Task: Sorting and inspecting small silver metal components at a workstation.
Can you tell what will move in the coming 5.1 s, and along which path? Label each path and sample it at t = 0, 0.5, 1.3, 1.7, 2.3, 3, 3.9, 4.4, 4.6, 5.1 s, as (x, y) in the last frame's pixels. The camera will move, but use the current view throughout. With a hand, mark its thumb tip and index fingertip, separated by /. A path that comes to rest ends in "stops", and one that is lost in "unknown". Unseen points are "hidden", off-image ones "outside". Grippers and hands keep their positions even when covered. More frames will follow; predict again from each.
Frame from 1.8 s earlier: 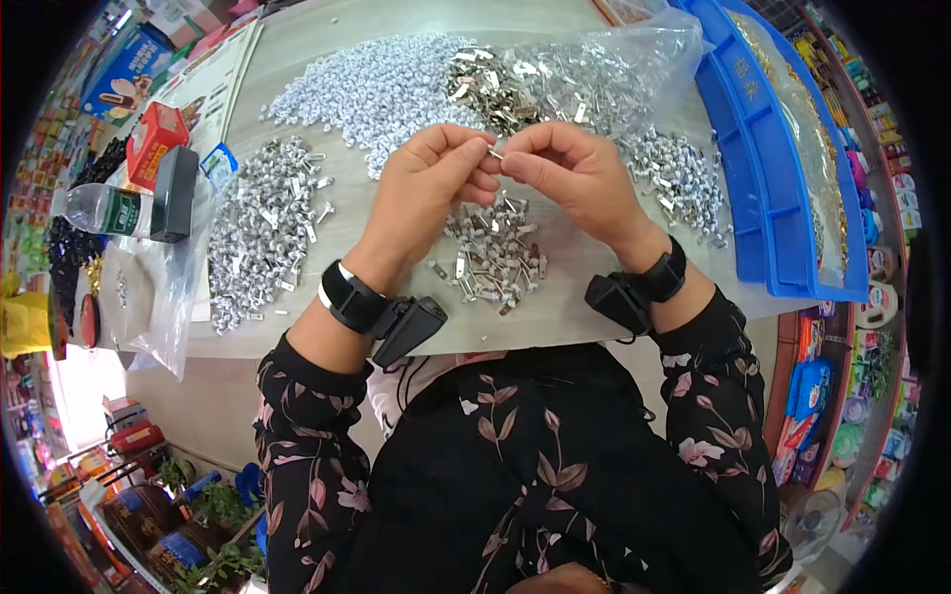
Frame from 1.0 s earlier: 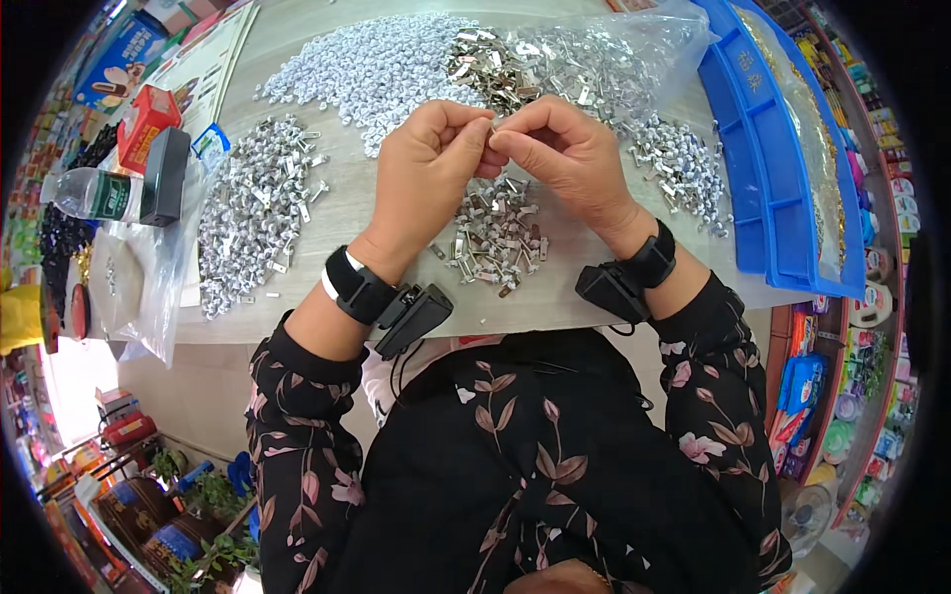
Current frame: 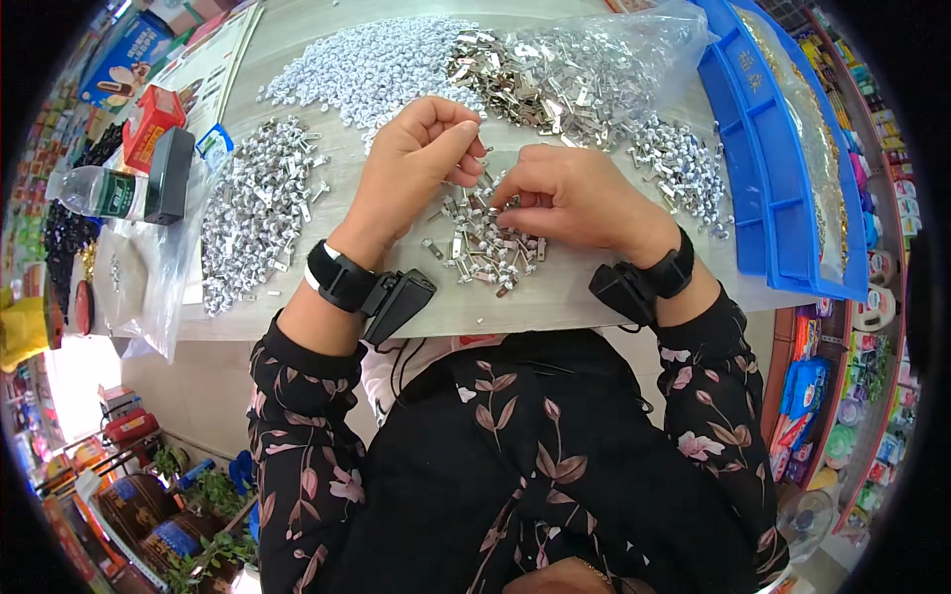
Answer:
silver metal pull tab: hidden hidden (543, 152) (543, 152) (531, 151) (521, 146) (505, 117) (495, 125) (491, 129) (481, 137)
left hand: (469, 123)/(476, 124) (489, 132)/(492, 131) (451, 149)/(446, 136) (457, 152)/(452, 144) (449, 135)/(443, 131) (474, 154)/(474, 153) (493, 113)/(492, 119) (499, 125)/(501, 133) (478, 124)/(478, 131) (495, 145)/(480, 134)
right hand: (512, 215)/(511, 201) (528, 130)/(516, 139) (674, 154)/(674, 147) (580, 153)/(576, 135) (546, 159)/(551, 145) (530, 163)/(535, 152) (524, 126)/(521, 124) (523, 139)/(525, 141) (495, 136)/(494, 132) (495, 152)/(490, 143)

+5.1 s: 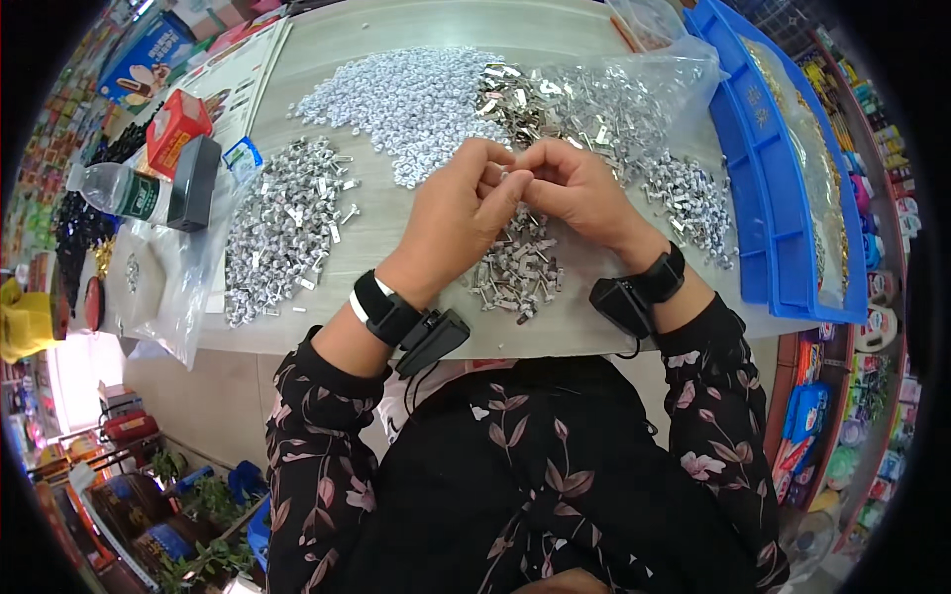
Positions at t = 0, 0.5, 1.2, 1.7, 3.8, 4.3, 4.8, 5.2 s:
silver metal pull tab: (507, 171) (499, 211) hidden hidden hidden hidden hidden hidden
silver metal pull tab: hidden hidden hidden (540, 161) (542, 165) (510, 164) (509, 199) hidden
left hand: (520, 178)/(505, 168) (477, 150)/(475, 142) (490, 177)/(492, 162) (483, 179)/(481, 171) (531, 151)/(530, 158) (509, 161)/(508, 158) (468, 146)/(462, 147) (477, 182)/(472, 174)
right hand: (519, 185)/(514, 176) (514, 210)/(512, 203) (545, 178)/(542, 157) (544, 174)/(544, 156) (562, 171)/(558, 171) (524, 174)/(518, 163) (527, 195)/(523, 188) (569, 156)/(568, 154)

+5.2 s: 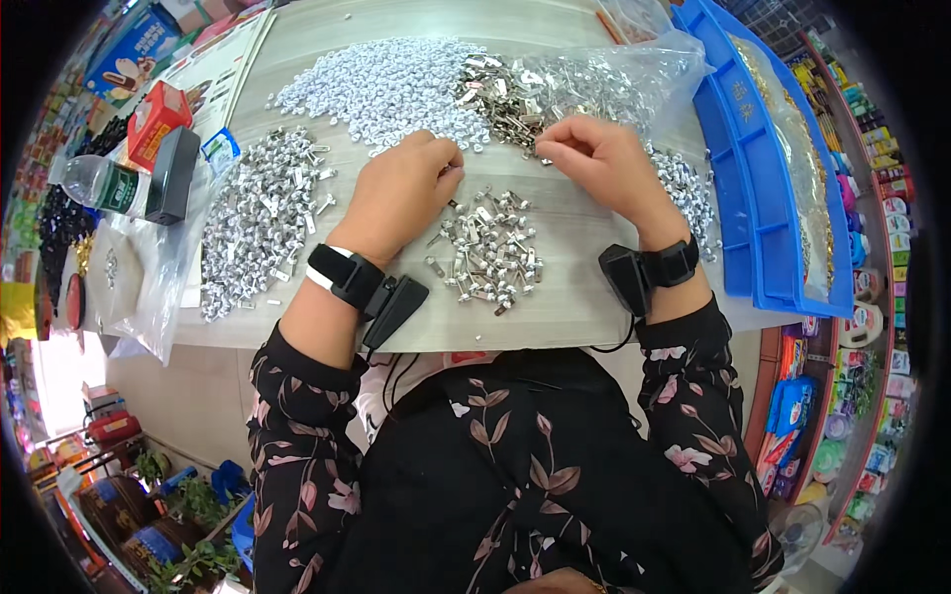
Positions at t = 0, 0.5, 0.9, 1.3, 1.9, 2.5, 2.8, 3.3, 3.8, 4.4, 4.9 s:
silver metal pull tab: (545, 160) (522, 180) (530, 179) (524, 180) (535, 181) (497, 170) (490, 160) hidden hidden hidden hidden
silver metal pull tab: hidden hidden hidden hidden hidden hidden hidden hidden hidden (527, 157) (513, 174)
small white zipper slider: hidden hidden hidden (472, 137) (478, 145) (486, 154) (483, 150) hidden hidden hidden hidden
small white zipper slider: hidden hidden hidden hidden hidden hidden hidden hidden hidden (441, 161) (462, 144)
left hand: (457, 172)/(452, 165) (463, 135)/(471, 135) stops
right hand: (551, 147)/(550, 145) (544, 174)/(544, 162) (538, 182)/(537, 167) (542, 185)/(544, 174) (549, 188)/(555, 178) (514, 176)/(506, 169) (503, 169)/(494, 161) (491, 177)/(484, 166) (479, 176)/(477, 170) (521, 173)/(522, 163) (524, 180)/(524, 165)

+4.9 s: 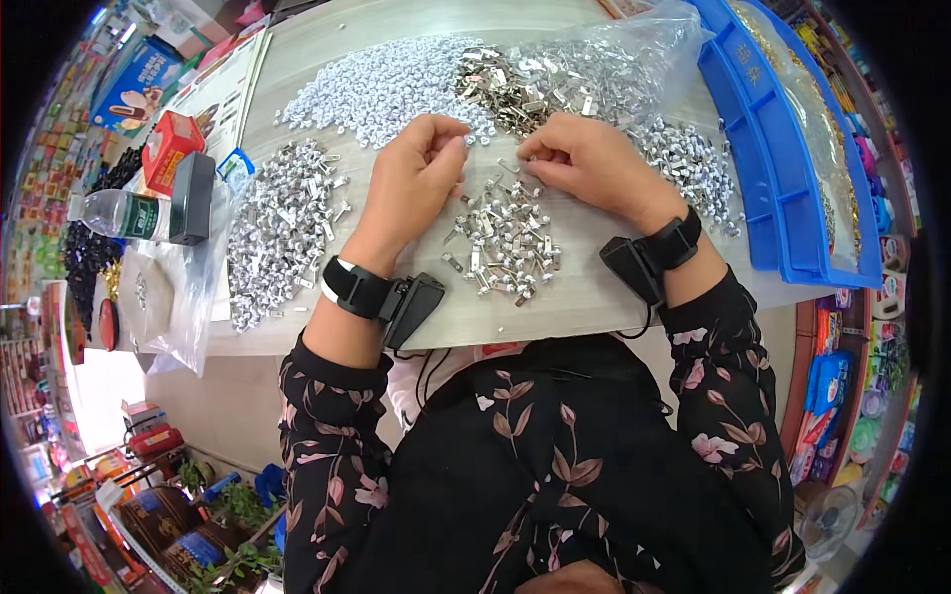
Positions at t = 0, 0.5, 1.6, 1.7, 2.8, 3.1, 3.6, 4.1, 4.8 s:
silver metal pull tab: (523, 163) (513, 151) (498, 145) (493, 140) (505, 138) (500, 139) (497, 163) (494, 187) hidden
small white zipper slider: (468, 140) (486, 139) (493, 143) hidden hidden hidden hidden hidden hidden
left hand: (465, 146)/(466, 147) (476, 138)/(484, 138) (491, 142)/(492, 141) (494, 143)/(490, 140) (491, 138)/(499, 139) (495, 140)/(493, 137) (503, 147)/(490, 141) (463, 133)/(463, 126) (477, 155)/(476, 151)
right hand: (535, 169)/(533, 153) (530, 164)/(526, 156) (510, 159)/(502, 146) (512, 158)/(502, 141) (519, 147)/(513, 142) (511, 150)/(502, 139) (506, 156)/(500, 151) (513, 177)/(509, 175) (539, 159)/(539, 148)

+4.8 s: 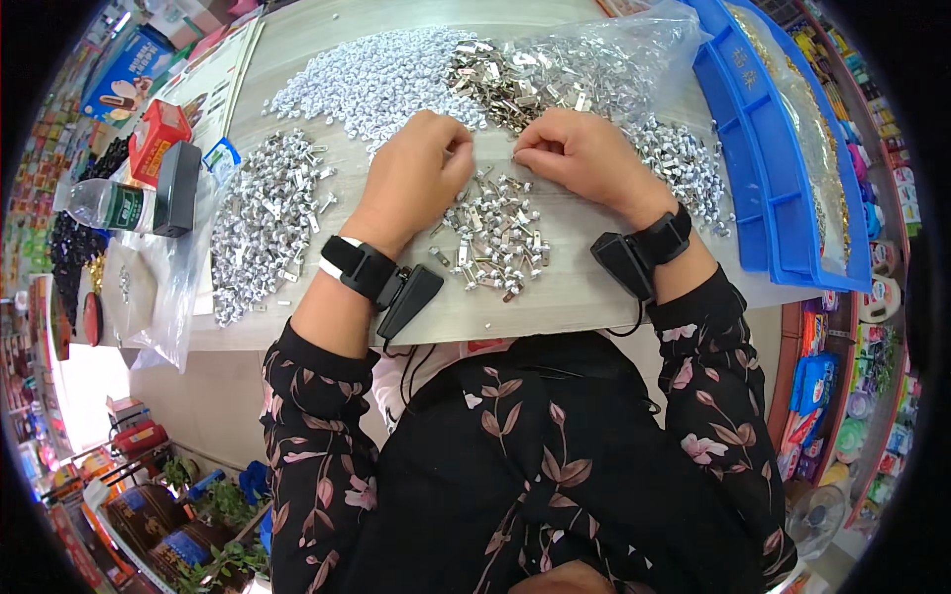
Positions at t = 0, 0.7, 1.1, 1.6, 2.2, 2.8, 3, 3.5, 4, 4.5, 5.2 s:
silver metal pull tab: (514, 157) (490, 152) (487, 135) (487, 140) hidden hidden hidden hidden hidden hidden hidden
silver metal pull tab: hidden hidden hidden hidden (523, 160) (517, 154) (507, 153) (520, 107) (495, 140) (489, 136) (491, 148)
small white zipper slider: hidden hidden hidden hidden (456, 139) (473, 145) (469, 145) (478, 140) stops
left hand: (467, 148)/(465, 144) (466, 124)/(475, 121) (469, 125)/(479, 127) (496, 147)/(489, 139) (458, 148)/(459, 135) (468, 153)/(468, 141) (466, 154)/(465, 143) (466, 152)/(462, 146) (481, 134)/(488, 131) (475, 133)/(487, 128) (472, 137)/(487, 134)
right hand: (529, 154)/(529, 143) (509, 157)/(499, 145) (508, 149)/(499, 137) (502, 158)/(496, 149) (525, 152)/(523, 145) (515, 162)/(518, 151) (519, 157)/(520, 150) (535, 120)/(527, 112) (514, 149)/(505, 139) (513, 152)/(504, 144) (515, 153)/(504, 147)

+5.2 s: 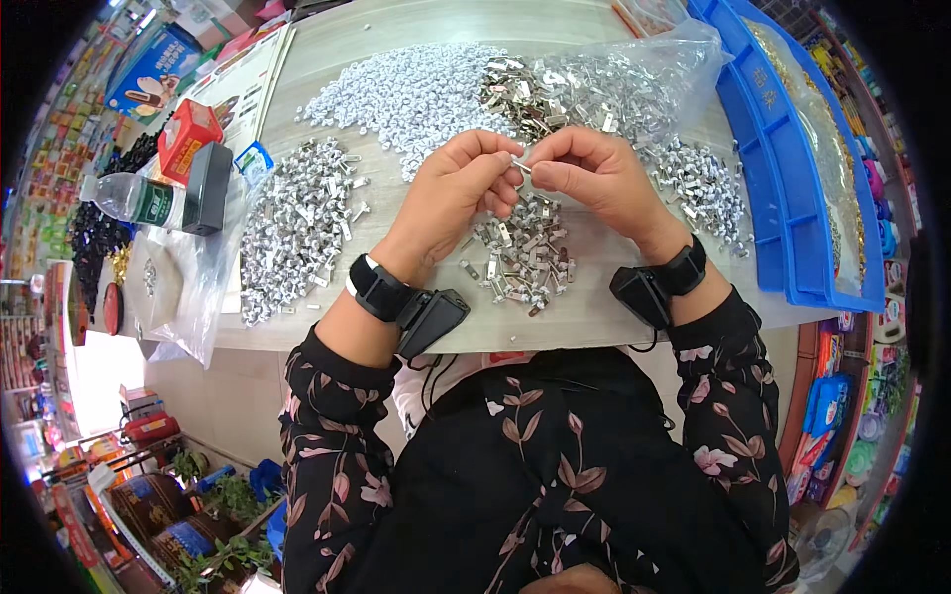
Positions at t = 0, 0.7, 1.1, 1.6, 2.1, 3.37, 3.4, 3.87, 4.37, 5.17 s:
silver metal pull tab: (522, 166) (525, 156) (521, 152) (520, 154) (515, 158) (515, 161) (515, 161) (516, 156) (512, 149) hidden
left hand: (503, 154)/(517, 152) (503, 150)/(512, 145) (505, 151)/(512, 147) (498, 143)/(511, 147) (503, 150)/(510, 151) (508, 146)/(513, 155) (507, 146)/(511, 154) (507, 149)/(512, 156) (492, 136)/(506, 141) (504, 161)/(506, 159)
right hand: (544, 171)/(534, 165) (542, 167)/(533, 160) (538, 168)/(531, 161) (542, 166)/(534, 156) (533, 173)/(525, 163) (532, 173)/(526, 163) (530, 173)/(525, 163) (530, 170)/(524, 161) (530, 165)/(524, 157) (577, 180)/(578, 174)

